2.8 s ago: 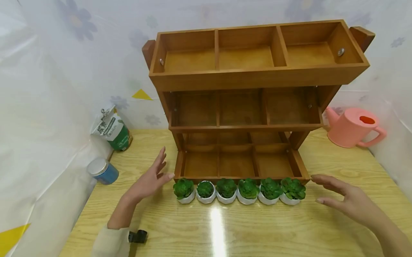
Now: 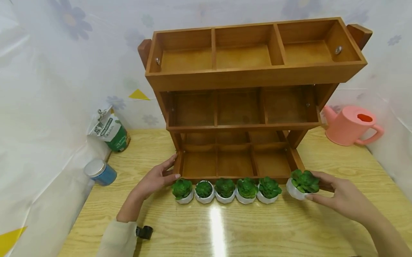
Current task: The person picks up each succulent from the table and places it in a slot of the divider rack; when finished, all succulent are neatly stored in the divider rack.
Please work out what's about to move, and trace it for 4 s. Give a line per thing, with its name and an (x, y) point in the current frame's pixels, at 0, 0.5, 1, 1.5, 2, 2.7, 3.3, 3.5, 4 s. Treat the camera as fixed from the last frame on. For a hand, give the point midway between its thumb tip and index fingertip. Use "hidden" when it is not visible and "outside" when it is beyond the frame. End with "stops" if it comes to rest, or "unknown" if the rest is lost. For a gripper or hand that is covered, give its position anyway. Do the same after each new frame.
green succulent in white pot: (302, 184) (304, 175) (299, 164) (288, 161) (281, 158) (274, 160) stops
right hand: (308, 185) (311, 176) (307, 165) (296, 161) (288, 158) (281, 159) (281, 158) (279, 157) (288, 157)

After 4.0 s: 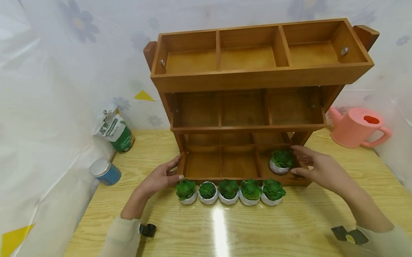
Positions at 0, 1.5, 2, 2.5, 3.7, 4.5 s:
green succulent in white pot: (272, 193) (272, 193) (273, 196) (273, 197) (279, 183) (266, 166)
right hand: (292, 159) (280, 192) (276, 194) (270, 197) (280, 181) (268, 165)

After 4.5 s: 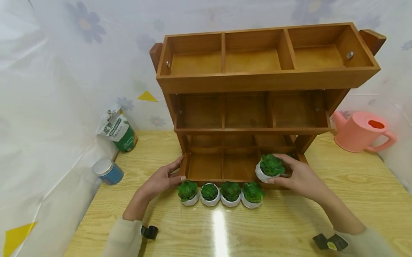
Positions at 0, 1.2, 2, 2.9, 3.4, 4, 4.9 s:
green succulent in white pot: (269, 168) (243, 161) stops
right hand: (271, 168) (242, 161) (242, 162) (261, 163) (270, 187) (265, 196) (260, 197)

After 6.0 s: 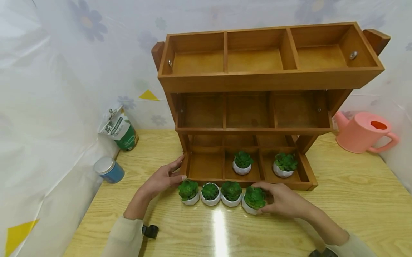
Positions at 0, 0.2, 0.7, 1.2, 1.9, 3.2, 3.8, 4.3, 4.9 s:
green succulent in white pot: (254, 200) (255, 199) (258, 194) (257, 190) (254, 182) (234, 168) (223, 161) (214, 160) (206, 164)
right hand: (255, 199) (255, 199) (260, 194) (258, 189) (256, 181) (237, 167) (225, 160) (215, 160) (208, 163)

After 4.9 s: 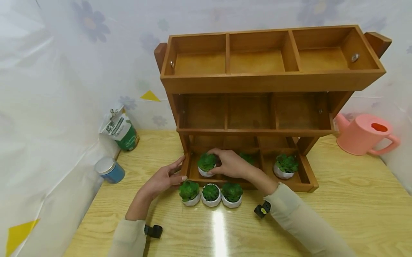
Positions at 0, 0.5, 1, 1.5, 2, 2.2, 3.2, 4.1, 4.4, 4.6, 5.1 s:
right hand: (208, 164) (203, 166) (203, 164) (207, 160) (221, 160) (229, 163) (252, 193) (243, 196) (241, 197) (238, 197) (232, 199)

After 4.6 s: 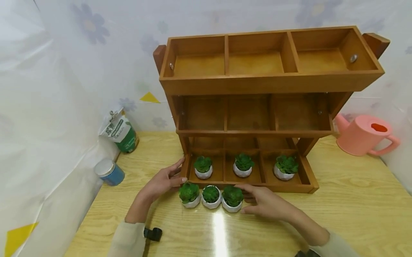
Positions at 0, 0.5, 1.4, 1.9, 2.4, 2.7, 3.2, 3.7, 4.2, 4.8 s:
green succulent in white pot: (232, 198) (231, 200) (237, 198) (251, 186) (264, 175) (271, 170) (292, 151) (309, 129) (305, 115) (297, 110)
right hand: (238, 199) (232, 200) (235, 198) (251, 185) (264, 175) (272, 170) (295, 152) (313, 129) (307, 115) (297, 106)

